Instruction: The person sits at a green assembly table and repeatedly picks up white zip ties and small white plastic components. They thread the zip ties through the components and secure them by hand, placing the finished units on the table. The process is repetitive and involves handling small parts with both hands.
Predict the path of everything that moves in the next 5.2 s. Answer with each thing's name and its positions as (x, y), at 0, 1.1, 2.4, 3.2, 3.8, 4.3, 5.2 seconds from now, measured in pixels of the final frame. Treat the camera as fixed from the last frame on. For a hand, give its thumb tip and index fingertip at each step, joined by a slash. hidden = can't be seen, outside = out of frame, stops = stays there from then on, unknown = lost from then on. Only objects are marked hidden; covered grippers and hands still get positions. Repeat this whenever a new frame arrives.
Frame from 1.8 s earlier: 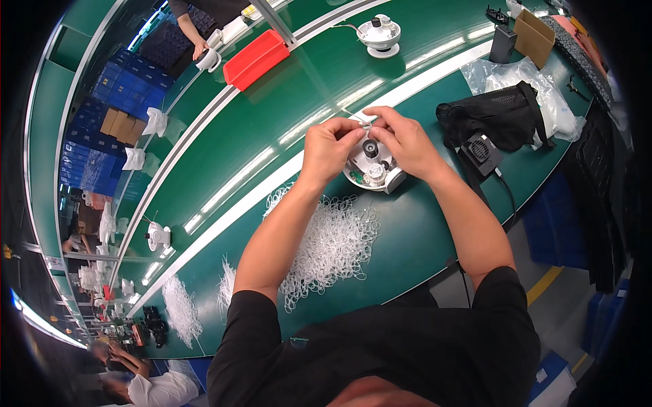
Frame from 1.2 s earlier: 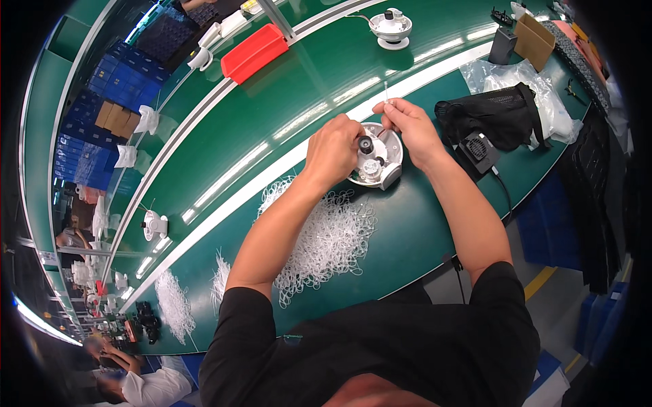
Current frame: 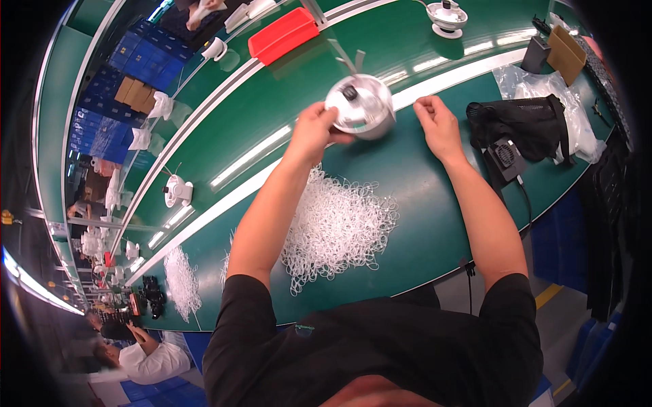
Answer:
white round camera housing: (360, 106) (452, 17) stops
white round camera housing: (177, 190) (177, 190) (177, 190) (177, 190) (213, 150) (375, 114) (409, 145)
small white loop tie: hidden hidden (396, 190) (300, 160) hidden hidden (369, 101)
left hand: (335, 107)/(343, 109) (372, 185)/(371, 176) (392, 192)/(391, 182) (294, 151)/(295, 151) (208, 157)/(215, 160) (344, 116)/(349, 119) (364, 103)/(366, 98)
right hand: (416, 105)/(418, 103) (403, 123)/(404, 117) (402, 126)/(404, 121) (407, 125)/(408, 119) (401, 121)/(403, 117) (405, 105)/(402, 101) (406, 113)/(402, 107)

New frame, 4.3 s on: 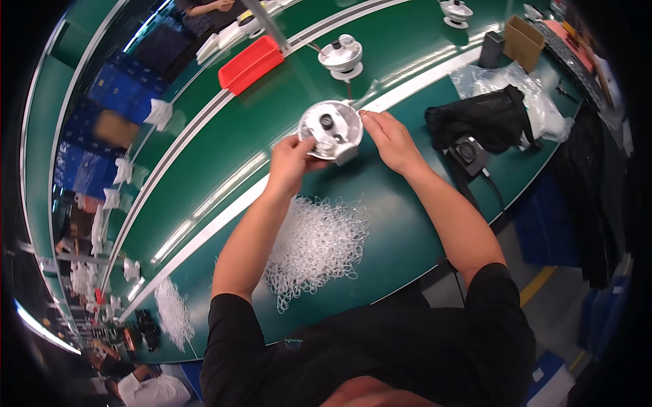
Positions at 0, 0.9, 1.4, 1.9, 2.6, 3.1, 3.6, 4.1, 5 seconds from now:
white round camera housing: (331, 131) (363, 156) (364, 155) (361, 158) (361, 159) (362, 163) (358, 159) (273, 110) (280, 97)
small white loop tie: hidden (333, 121) (354, 127) (357, 130) hidden hidden hidden hidden hidden
left hand: (312, 137)/(317, 140) (328, 123)/(330, 118) (350, 130)/(349, 126) (351, 134)/(349, 133) (347, 143)/(349, 138) (349, 140)/(347, 138) (341, 143)/(336, 140) (263, 123)/(265, 121) (344, 203)/(343, 193)
right hand: (366, 120)/(364, 117) (367, 128)/(363, 122) (367, 130)/(364, 127) (364, 130)/(361, 127) (364, 142)/(367, 136) (370, 143)/(374, 138) (391, 102)/(387, 110) (372, 119)/(377, 119) (371, 132)/(374, 126)

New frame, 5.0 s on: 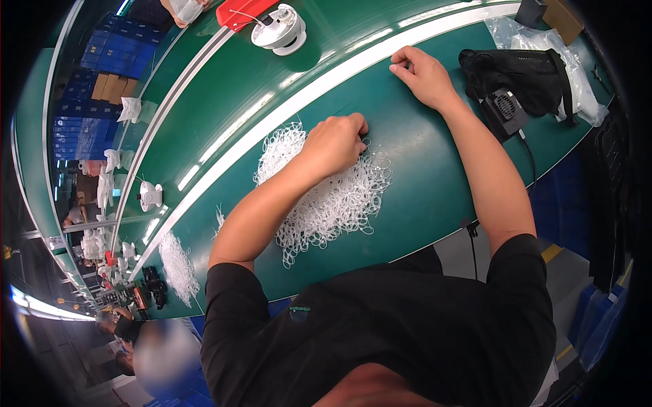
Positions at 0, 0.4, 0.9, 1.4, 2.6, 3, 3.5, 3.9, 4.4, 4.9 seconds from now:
white round camera housing: (150, 195) (150, 195) (150, 195) (150, 195) (273, 88) (377, 99) (374, 98) (374, 99) (374, 98) (380, 99)
small white loop tie: (365, 140) (371, 143) (331, 109) hidden hidden hidden (335, 59) (357, 54) (367, 62) hidden
left hand: (360, 145)/(359, 135) (365, 145)/(362, 139) (322, 114)/(322, 111) (159, 176)/(167, 174) (266, 111)/(274, 104) (355, 107)/(358, 111) (328, 63)/(330, 58) (348, 53)/(348, 45) (362, 64)/(361, 62) (354, 81)/(365, 73)
right hand: (394, 68)/(397, 62) (394, 69)/(397, 64) (403, 67)/(406, 64) (411, 65)/(412, 61) (311, 72)/(307, 54) (380, 53)/(378, 51) (376, 59)/(370, 57) (377, 63)/(373, 61) (375, 65)/(369, 60) (393, 44)/(382, 53)

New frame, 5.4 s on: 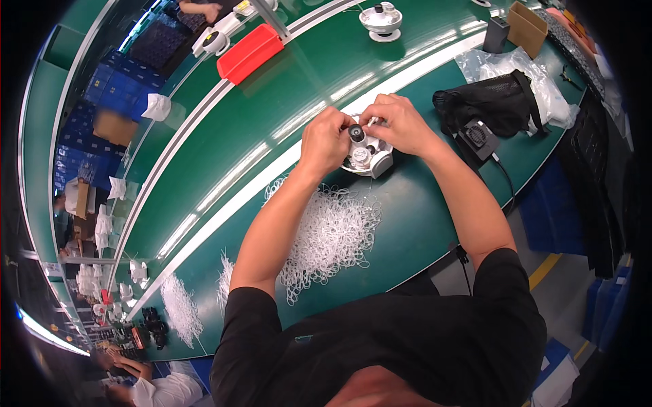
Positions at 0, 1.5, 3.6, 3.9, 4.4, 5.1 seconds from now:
white round camera housing: (367, 148) (248, 111) (312, 53) stops
small white loop tie: hidden hidden (292, 280) (281, 273) (204, 258) (237, 256)
left hand: (345, 131)/(349, 125) (251, 113)/(258, 114) (291, 283)/(292, 279) (279, 277)/(279, 273) (208, 258)/(206, 261) (237, 258)/(234, 261)
right hand: (369, 128)/(370, 121) (386, 96)/(385, 103) (383, 101)/(389, 103) (379, 105)/(384, 106) (392, 97)/(391, 99) (388, 110)/(392, 112)

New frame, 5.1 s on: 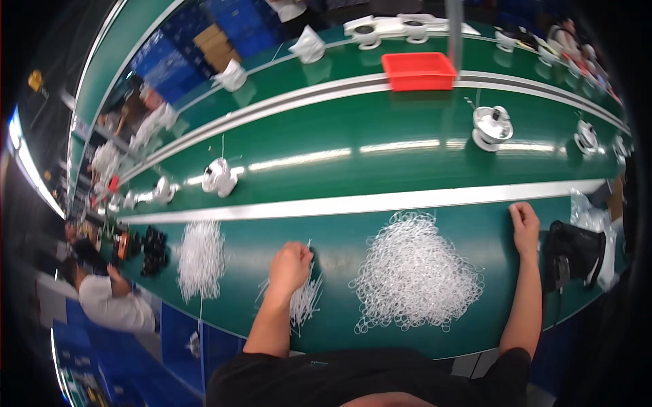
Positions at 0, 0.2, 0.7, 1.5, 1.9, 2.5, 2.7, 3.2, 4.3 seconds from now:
small white loop tie: (311, 252) (308, 248) (304, 243) (386, 270) (395, 276) (394, 270) (392, 264) (390, 264) (380, 264)
left hand: (309, 255)/(304, 254) (304, 250)/(300, 250) (301, 243)/(298, 240) (375, 270)/(372, 265) (387, 276)/(385, 272) (387, 273)/(387, 268) (386, 270)/(386, 265) (385, 268)/(384, 264) (374, 267)/(374, 262)
right hand: (514, 207)/(514, 211) (512, 206)/(513, 209) (511, 206)/(513, 209) (387, 302)/(393, 284) (403, 284)/(404, 272) (401, 273)/(402, 263) (401, 272)/(398, 262) (402, 272)/(398, 264) (393, 276)/(391, 264)

